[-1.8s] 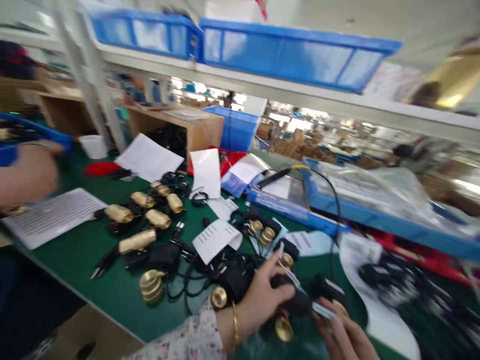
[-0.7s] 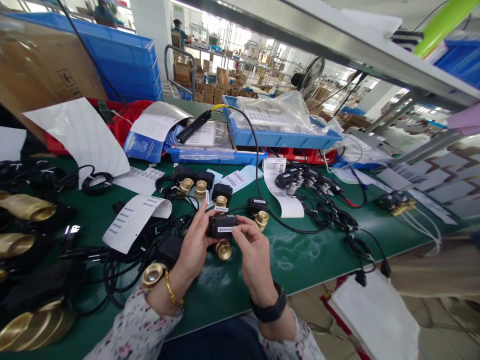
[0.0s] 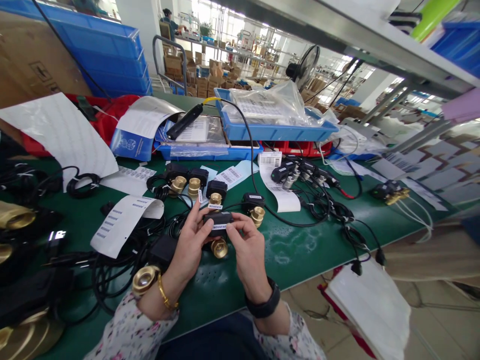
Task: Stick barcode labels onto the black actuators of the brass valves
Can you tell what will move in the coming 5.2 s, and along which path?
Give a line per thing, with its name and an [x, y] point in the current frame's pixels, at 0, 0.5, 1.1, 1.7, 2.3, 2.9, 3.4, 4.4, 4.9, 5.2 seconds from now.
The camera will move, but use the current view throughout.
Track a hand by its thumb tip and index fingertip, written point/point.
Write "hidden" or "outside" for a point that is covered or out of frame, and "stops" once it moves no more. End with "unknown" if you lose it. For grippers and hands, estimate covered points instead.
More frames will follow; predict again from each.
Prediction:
brass valve with black actuator: [156, 263] [156, 263] [156, 263] [156, 263] [156, 263] [156, 263] [156, 263] [153, 272] [155, 270] [156, 268]
small white barcode label: [220, 227] [222, 226] [221, 227] [220, 228] [221, 228] [219, 229] [219, 217] stops
small white barcode label: [215, 207] [215, 206] [213, 206] [213, 206] [213, 206] [213, 206] [197, 201] [134, 243] [144, 250] [150, 254]
small white barcode label: [200, 196] [199, 196] [193, 195] [192, 195] [193, 195] [191, 196] [164, 190] [81, 282] [96, 258] [104, 244]
left hand: [211, 219]/[199, 200] [218, 223]/[198, 199] [217, 225]/[192, 199] [217, 226]/[190, 199] [217, 227]/[191, 200] [214, 224]/[191, 199] [180, 217]/[165, 196] [109, 305]/[87, 284] unknown
right hand: [229, 226]/[229, 232] [230, 225]/[228, 231] [231, 227]/[229, 233] [230, 227]/[229, 234] [229, 229]/[228, 233] [226, 223]/[225, 208] [226, 211]/[228, 201] [141, 302]/[132, 258] unknown

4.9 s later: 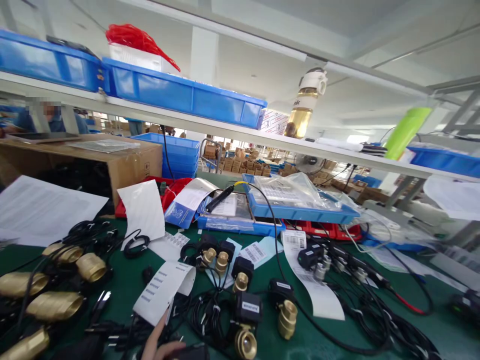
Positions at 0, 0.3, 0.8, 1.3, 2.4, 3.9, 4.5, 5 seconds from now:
brass valve with black actuator: outside outside [188, 358] [185, 347] [185, 346] [180, 353] [184, 329] [184, 329]
small white barcode label: [183, 330] [190, 336] [203, 347] [190, 338] [189, 334] [181, 342] [186, 311] [186, 311]
small white barcode label: [142, 329] [153, 313] [169, 290] [165, 292] [162, 292] [157, 293] [155, 302] [171, 281]

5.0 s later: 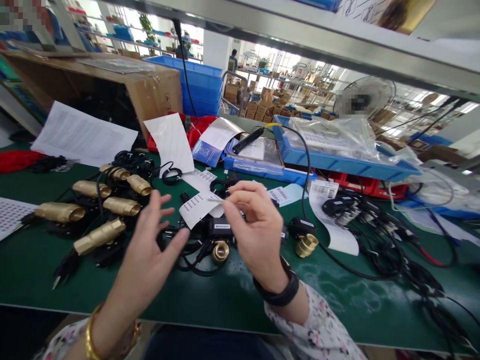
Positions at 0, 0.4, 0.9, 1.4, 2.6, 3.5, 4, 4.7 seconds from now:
brass valve with black actuator: [127, 254] [137, 254] [142, 270] [143, 270] [144, 270] [145, 270] [146, 272] [153, 262]
small white barcode label: [216, 200] [109, 245] [138, 266] [138, 263] [142, 261] [145, 261] [148, 264] [154, 250]
right hand: [235, 198]/[232, 202] [114, 298]/[113, 255] [153, 300]/[139, 279] [153, 252]/[156, 260] [154, 253]/[153, 261] [160, 257]/[152, 265] [168, 248]/[176, 241] [175, 256]/[173, 237]

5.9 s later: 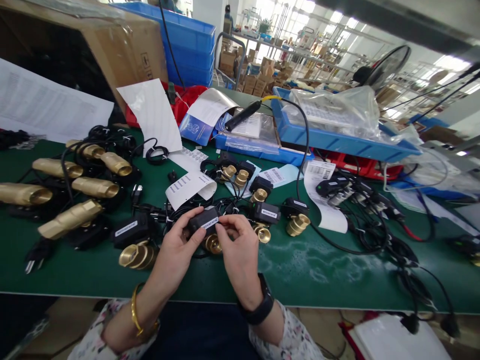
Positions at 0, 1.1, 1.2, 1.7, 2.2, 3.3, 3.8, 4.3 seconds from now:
left hand: [206, 226]/[202, 209] [199, 222]/[205, 211] [196, 220]/[204, 211] [197, 222]/[203, 211] [192, 219]/[201, 211] [184, 214]/[199, 208] [208, 223]/[208, 211] [209, 218]/[208, 209]
right hand: [221, 226]/[217, 223] [221, 226]/[220, 230] [221, 224]/[221, 227] [218, 221]/[218, 224] [216, 222]/[216, 226] [210, 217]/[209, 203] [215, 221]/[216, 210] [213, 217]/[216, 208]

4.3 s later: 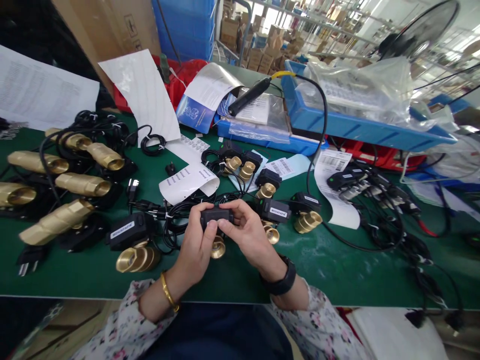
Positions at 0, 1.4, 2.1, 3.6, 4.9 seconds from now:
curled white barcode label sheet: [188, 183] [191, 182] [191, 200] [189, 194] [211, 169]
small white barcode label: hidden [213, 212] hidden hidden [235, 212]
left hand: [211, 221]/[211, 209] [188, 171]/[184, 161] [176, 194]/[168, 197] [202, 210]/[202, 211] unknown
right hand: [217, 222]/[220, 209] [214, 191]/[217, 212] [216, 185]/[217, 183] [211, 211]/[208, 206] [325, 190]/[319, 186]

